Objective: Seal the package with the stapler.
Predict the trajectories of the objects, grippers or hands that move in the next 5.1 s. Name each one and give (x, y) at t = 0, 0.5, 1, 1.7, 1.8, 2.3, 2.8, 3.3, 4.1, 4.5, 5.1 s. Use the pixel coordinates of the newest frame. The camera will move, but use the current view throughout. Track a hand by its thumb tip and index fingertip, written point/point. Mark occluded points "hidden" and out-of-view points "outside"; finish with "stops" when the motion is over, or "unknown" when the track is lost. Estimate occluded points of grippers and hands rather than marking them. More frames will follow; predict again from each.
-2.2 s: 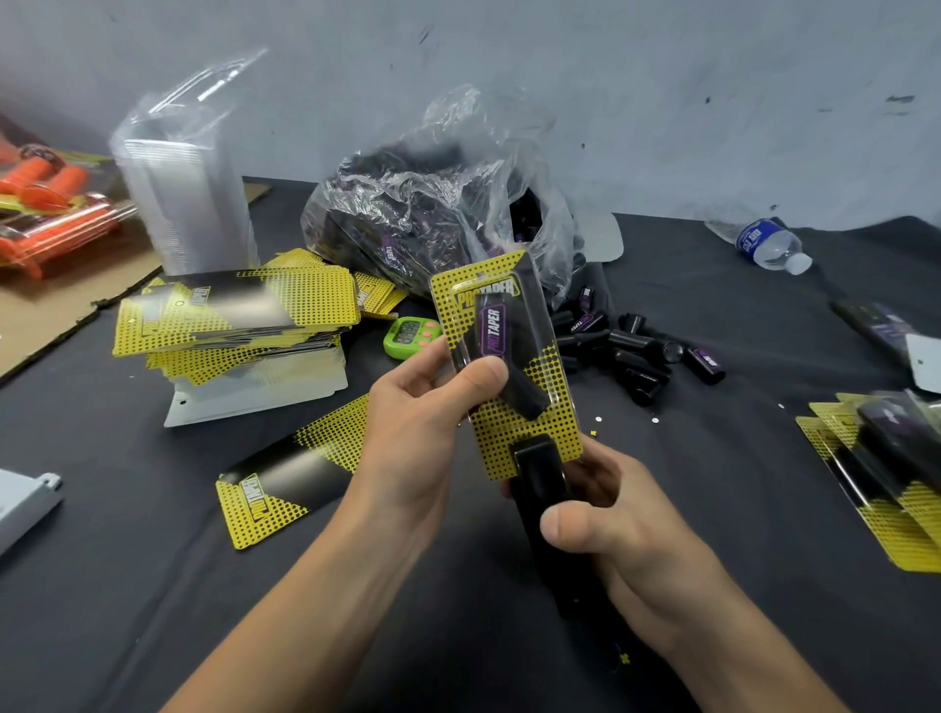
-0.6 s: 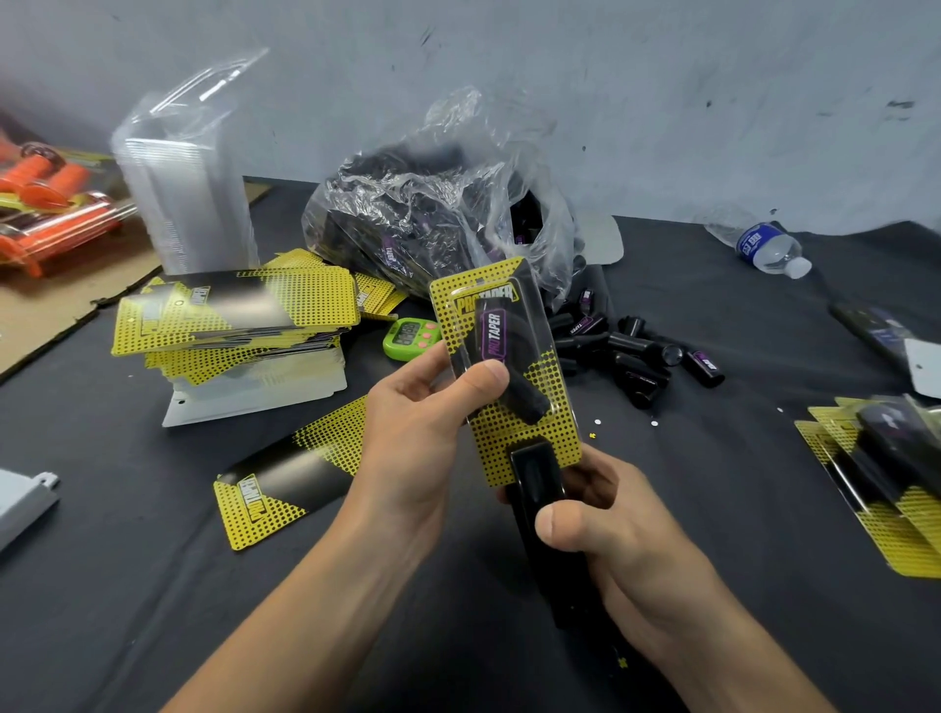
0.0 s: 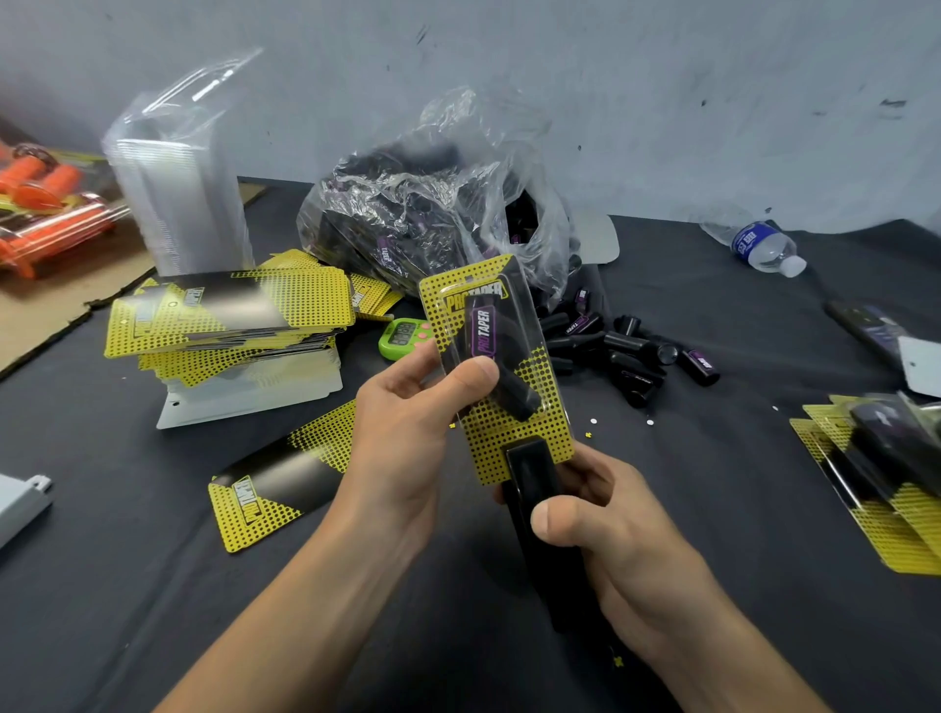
yellow blister pack with black tool: (496, 368) (500, 366) (500, 370) (477, 383) (484, 387) (584, 374) (571, 370) (537, 356) (653, 395) (630, 380) (652, 408)
black stapler: (547, 529) (549, 528) (553, 528) (568, 502) (584, 518) stops
left hand: (492, 370)/(475, 341) (492, 370)/(486, 344) (507, 381)/(485, 345) (463, 359)/(459, 350) (481, 364)/(467, 349) (552, 446)/(554, 416) (560, 444)/(565, 449) (536, 415)/(558, 421) (589, 441)/(587, 420) (577, 435)/(581, 428) (588, 410)/(589, 449)
right hand: (534, 518)/(495, 453) (541, 522)/(500, 471) (541, 518)/(498, 478) (561, 451)/(565, 416) (580, 442)/(578, 410) (587, 428)/(577, 408) (569, 451)/(575, 425) (589, 424)/(608, 385) (638, 405)/(592, 399) (607, 416)/(589, 397) (717, 420)/(604, 384)

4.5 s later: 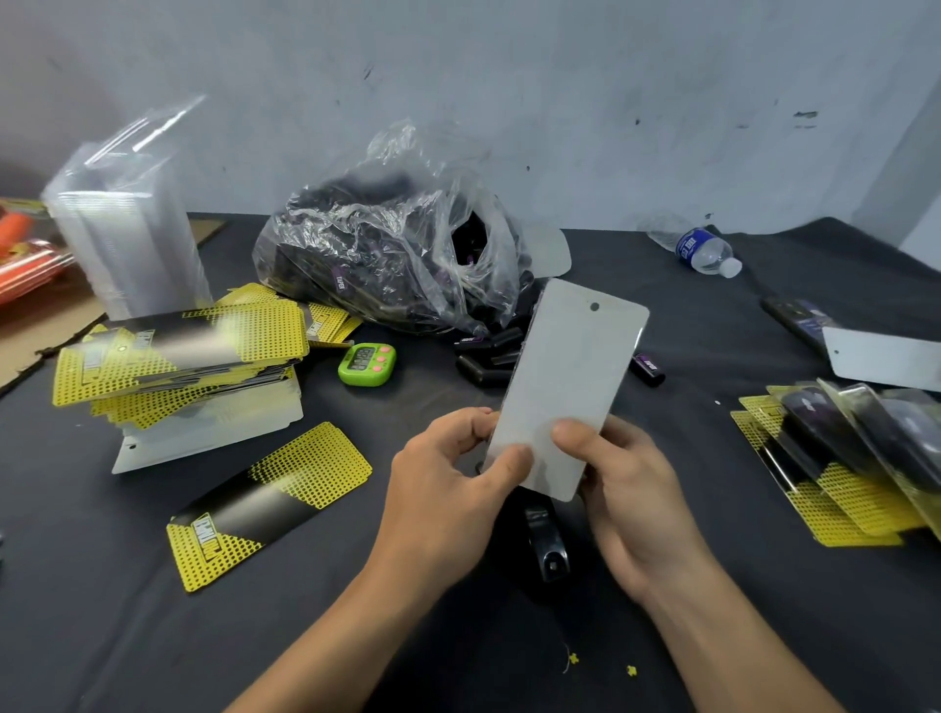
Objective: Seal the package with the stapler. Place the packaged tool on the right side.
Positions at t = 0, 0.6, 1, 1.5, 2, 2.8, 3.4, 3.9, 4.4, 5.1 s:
yellow blister pack with black tool: (568, 388) (566, 406) (604, 474) (811, 422) (835, 423) (705, 362) (703, 403) (725, 432) stops
black stapler: (537, 532) (537, 532) (537, 532) (537, 532) (537, 532) (537, 532) (537, 532) (514, 472) (482, 446) (493, 455)
left hand: (521, 444)/(525, 438) (523, 420)/(530, 456) (587, 362)/(604, 360) outside (937, 470)/(881, 432) (748, 389)/(788, 398) (779, 448)/(746, 398) (449, 372)/(467, 357) (460, 473)/(470, 446) (339, 470)/(368, 395)
right hand: (548, 424)/(532, 407) (624, 421)/(541, 395) (729, 529)/(600, 489) (887, 451)/(907, 463) (905, 443)/(940, 434) (744, 409)/(794, 341) (739, 462)/(759, 410) (490, 511)/(504, 451) (490, 454)/(466, 416) (490, 456)/(478, 406)

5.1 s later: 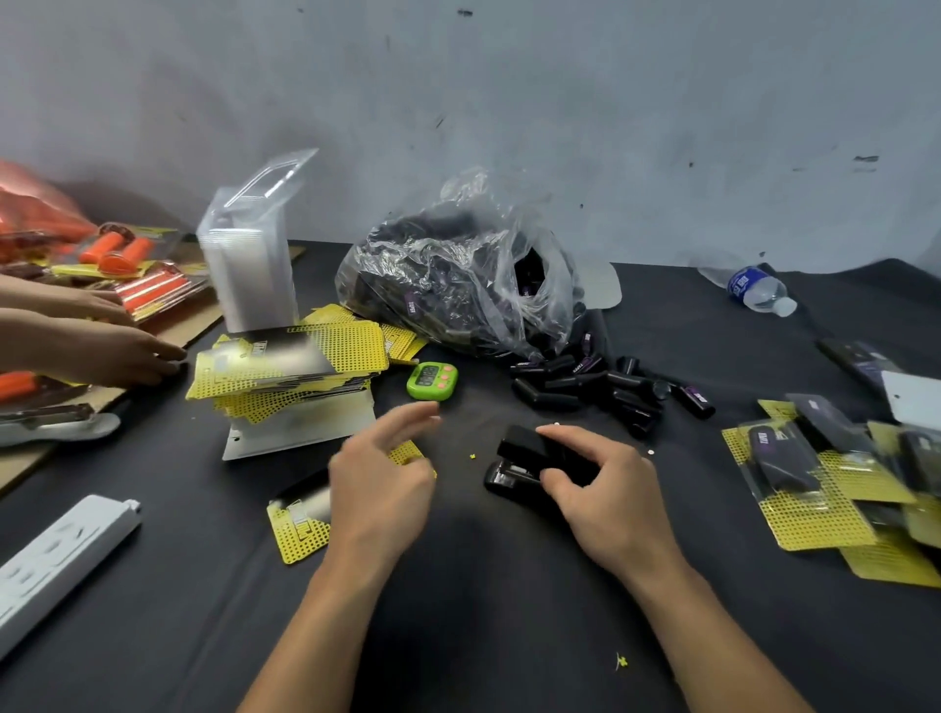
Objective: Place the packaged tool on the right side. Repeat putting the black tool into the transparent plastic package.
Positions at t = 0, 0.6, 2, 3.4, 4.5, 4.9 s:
black stapler: (547, 470) (646, 473) stops
clear plastic blister shell: hidden hidden (336, 228) (488, 475) (485, 508) (514, 497)
left hand: (411, 473)/(441, 409) (294, 404)/(232, 350) (296, 217)/(305, 220) (468, 421)/(476, 428) (468, 445)/(474, 406) (409, 412)/(397, 365)
right hand: (545, 471)/(535, 425) (369, 393)/(354, 346) (359, 253)/(363, 243) (528, 495)/(517, 520) (499, 487)/(509, 452) (530, 482)/(515, 463)

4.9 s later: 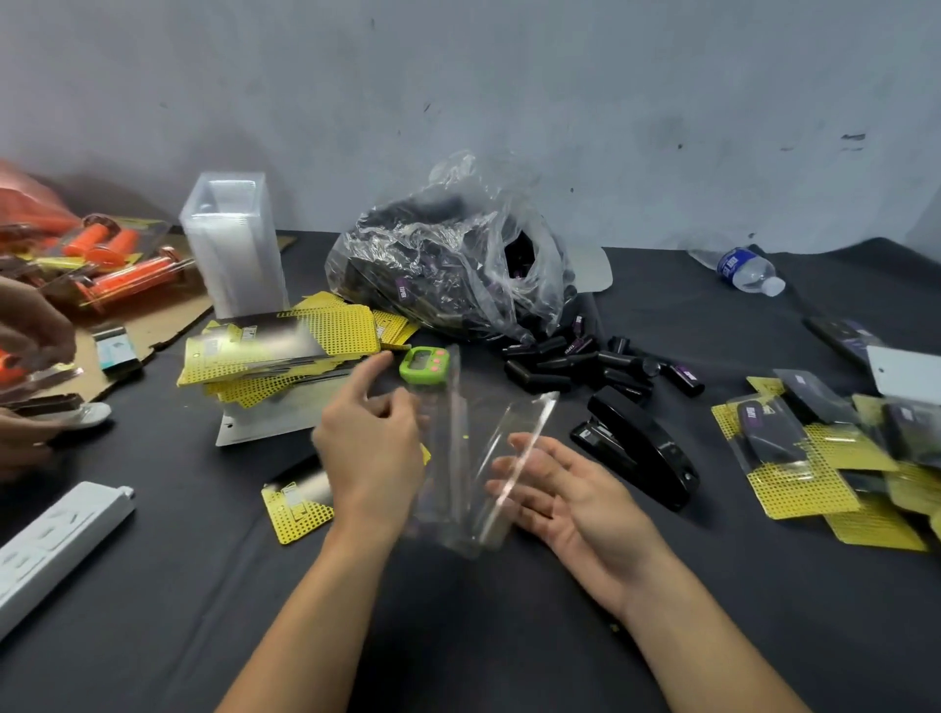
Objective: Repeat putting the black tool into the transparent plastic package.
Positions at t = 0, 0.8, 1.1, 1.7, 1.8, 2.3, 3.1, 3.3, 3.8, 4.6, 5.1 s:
clear plastic blister shell: (507, 473) (509, 471) (505, 456) (502, 444) (489, 438) (507, 446) (509, 449) (509, 453) (523, 471) (525, 461) (541, 490)
clear plastic blister shell: (437, 448) (304, 500) stops
black angled tool with purple label: hidden hidden hidden hidden hidden (604, 318) (547, 413) (557, 429) (551, 435) (570, 415) (541, 439)
left hand: (402, 393)/(388, 347) (453, 345)/(453, 335) (483, 445)/(502, 400) (472, 423)/(484, 401) (462, 417)/(472, 399) (478, 443)/(469, 385) (531, 466)/(503, 410) (505, 504)/(505, 389) (538, 472)/(538, 431) (491, 494)/(494, 396) (534, 435)/(532, 414)
right hand: (522, 457)/(508, 441) (534, 450)/(501, 436) (544, 429)/(516, 428) (550, 384)/(554, 342) (583, 342)/(569, 315) (617, 331)/(606, 307) (554, 398)/(562, 411) (555, 397)/(566, 420) (563, 383)/(569, 438) (579, 393)/(571, 372) (551, 409)/(545, 406)

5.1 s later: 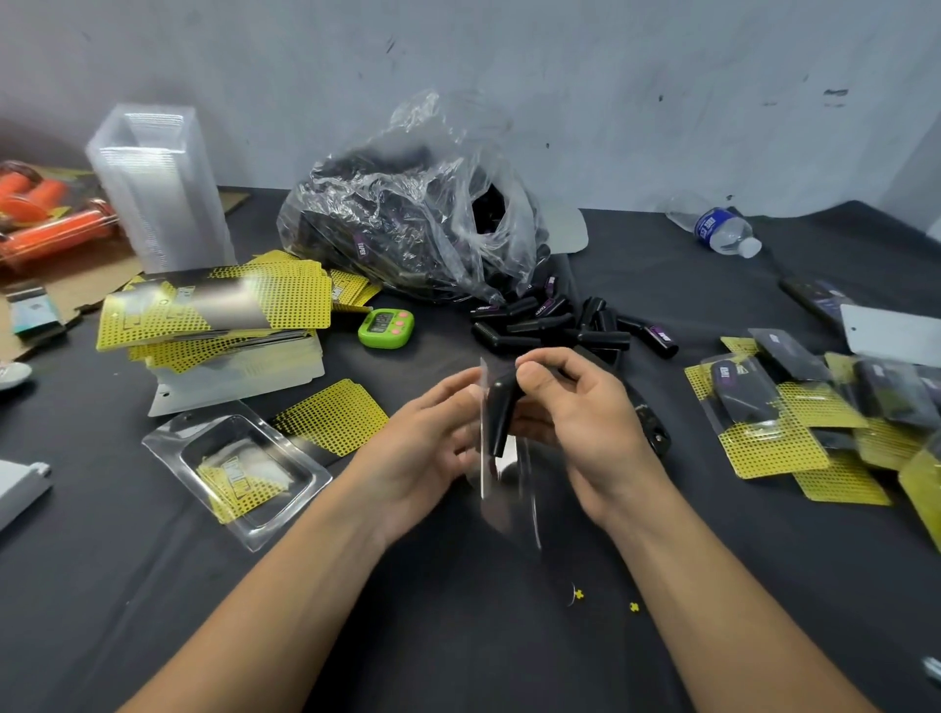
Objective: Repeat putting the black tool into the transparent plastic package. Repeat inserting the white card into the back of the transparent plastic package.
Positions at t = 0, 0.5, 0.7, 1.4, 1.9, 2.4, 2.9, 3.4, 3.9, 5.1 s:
clear plastic blister shell: (507, 456) (477, 423) (492, 447) (506, 393) (496, 401) (489, 413) (481, 390) (463, 414) (354, 395) (430, 425)
black angled tool with purple label: (507, 401) (500, 376) (489, 409) (491, 398) (461, 412) (460, 425) (496, 392) (461, 421) (358, 384) (426, 414)
left hand: (499, 396)/(499, 376) (455, 363)/(445, 361) (460, 365)/(448, 362) (434, 365)/(432, 398) (419, 357)/(437, 398) (408, 347)/(405, 367) (428, 348)/(438, 361) (454, 384)/(451, 376) (351, 358)/(357, 341) (417, 378)/(414, 357)
right hand: (519, 369)/(512, 366) (518, 393)/(529, 381) (496, 406)/(500, 403) (520, 446)/(504, 398) (491, 424)/(479, 384) (541, 355)/(466, 393) (508, 412)/(480, 374) (459, 507)/(432, 410) (371, 425)/(337, 368) (552, 414)/(532, 398)

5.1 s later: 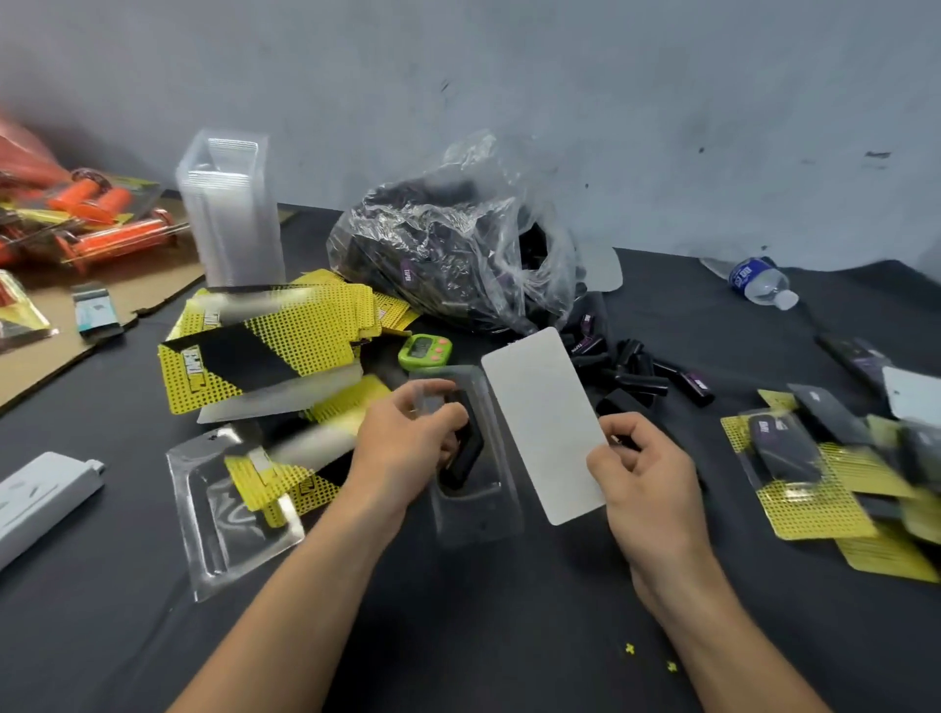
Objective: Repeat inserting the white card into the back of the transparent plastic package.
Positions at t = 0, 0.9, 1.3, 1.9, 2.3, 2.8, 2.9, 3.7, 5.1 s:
clear plastic blister shell: (468, 456) (488, 474) (488, 475) (492, 478) (509, 472) (502, 474) (500, 474) (505, 449) (491, 431)
black angled tool with purple label: (465, 444) (483, 460) (480, 465) (486, 470) (502, 459) (502, 460) (502, 459) (493, 443) (494, 434)
yellow and black card with white back: (551, 425) (566, 473) (599, 440) (604, 439) (609, 449) (588, 451) (587, 451) (586, 560) (562, 520)
left hand: (458, 408)/(457, 386) (482, 425)/(461, 401) (472, 421)/(443, 394) (456, 414)/(436, 402) (483, 448)/(472, 453) (479, 450)/(457, 444) (477, 456)/(461, 457) (494, 467)/(467, 455) (505, 477)/(488, 468)
right hand: (592, 457)/(576, 440) (545, 505)/(586, 477) (607, 459)/(554, 451) (638, 452)/(565, 428) (646, 457)/(548, 439) (623, 454)/(533, 439) (628, 452)/(536, 438) (593, 618)/(578, 547) (560, 570)/(573, 528)

